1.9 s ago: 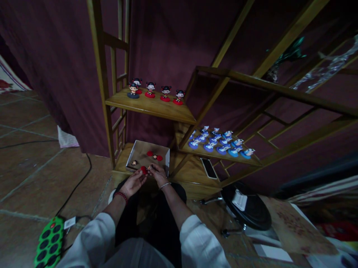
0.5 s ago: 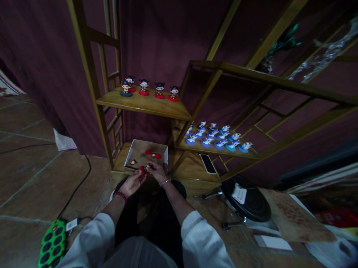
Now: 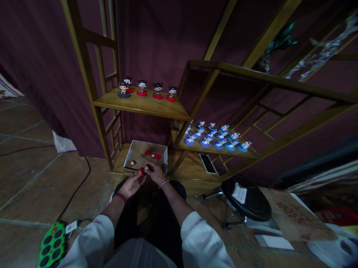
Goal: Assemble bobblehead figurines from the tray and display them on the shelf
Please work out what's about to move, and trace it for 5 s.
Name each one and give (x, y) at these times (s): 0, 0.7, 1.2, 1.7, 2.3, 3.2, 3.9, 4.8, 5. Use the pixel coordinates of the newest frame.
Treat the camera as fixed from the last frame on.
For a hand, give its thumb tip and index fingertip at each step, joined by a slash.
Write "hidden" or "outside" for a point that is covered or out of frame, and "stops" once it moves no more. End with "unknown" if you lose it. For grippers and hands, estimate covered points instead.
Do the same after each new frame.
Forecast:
black-haired bobblehead figurine in red: (147, 169) (148, 169) (151, 166) (153, 163) (155, 160) (156, 159) (156, 159) (155, 155) (154, 155)
round red figurine base: (142, 171) (143, 172) (145, 168) (147, 165) (149, 164) (150, 164) (151, 163) (150, 159) (150, 159)
left hand: (142, 174)/(141, 172) (142, 174)/(141, 172) (145, 170)/(144, 168) (147, 168)/(147, 164) (149, 166)/(149, 162) (150, 165)/(150, 161) (150, 163)/(151, 161) (149, 160)/(151, 157) (148, 160)/(150, 156)
right hand: (145, 170)/(144, 164) (146, 171)/(144, 166) (148, 167)/(146, 161) (151, 164)/(149, 159) (152, 162)/(151, 158) (154, 161)/(152, 157) (155, 161)/(151, 155) (154, 157)/(151, 151) (153, 157)/(150, 151)

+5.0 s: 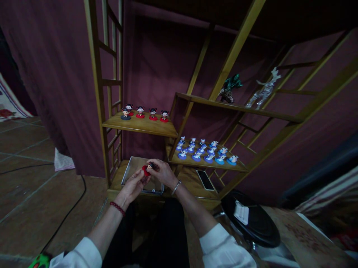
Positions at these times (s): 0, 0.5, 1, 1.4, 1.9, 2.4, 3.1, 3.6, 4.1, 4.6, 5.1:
black-haired bobblehead figurine in red: (149, 167) (149, 165) (148, 164) (148, 164) (149, 165) (148, 162) (148, 162) (148, 160) (147, 157) (147, 153) (146, 149)
round red figurine base: (145, 171) (145, 170) (144, 169) (144, 168) (146, 170) (145, 167) (146, 167) (145, 165) (146, 162) (146, 158) (146, 154)
left hand: (144, 172)/(146, 169) (144, 172)/(145, 167) (144, 171)/(144, 166) (145, 171)/(145, 165) (146, 172)/(146, 166) (145, 170)/(146, 163) (145, 169)/(147, 163) (145, 168)/(147, 160) (145, 164)/(147, 157) (145, 161)/(147, 153) (144, 157)/(144, 149)
right hand: (149, 169)/(146, 164) (147, 168)/(146, 163) (147, 167)/(146, 158) (147, 168)/(145, 159) (147, 168)/(145, 159) (148, 166)/(147, 154) (148, 163)/(146, 156) (147, 164)/(148, 150) (146, 166)/(148, 153) (146, 163)/(147, 150) (145, 159)/(146, 146)

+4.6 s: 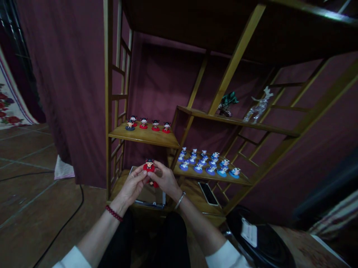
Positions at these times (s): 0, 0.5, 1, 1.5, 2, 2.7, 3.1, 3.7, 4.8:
black-haired bobblehead figurine in red: (149, 164) (149, 160) (147, 150) (146, 140) (147, 130) (143, 128) stops
round red figurine base: (149, 169) (149, 164) (147, 155) (146, 145) (147, 135) (143, 133) stops
left hand: (148, 172)/(149, 164) (147, 167)/(147, 159) (145, 157)/(145, 151) (144, 147)/(144, 142) (141, 142)/(143, 135) (140, 139)/(143, 134) (140, 138)/(143, 134) (132, 132)/(135, 129) (135, 131)/(137, 130)
right hand: (149, 174)/(150, 161) (148, 169)/(149, 157) (146, 160)/(148, 147) (145, 149)/(147, 135) (145, 139)/(149, 127) (142, 137)/(144, 127) (141, 135)/(143, 126) stops

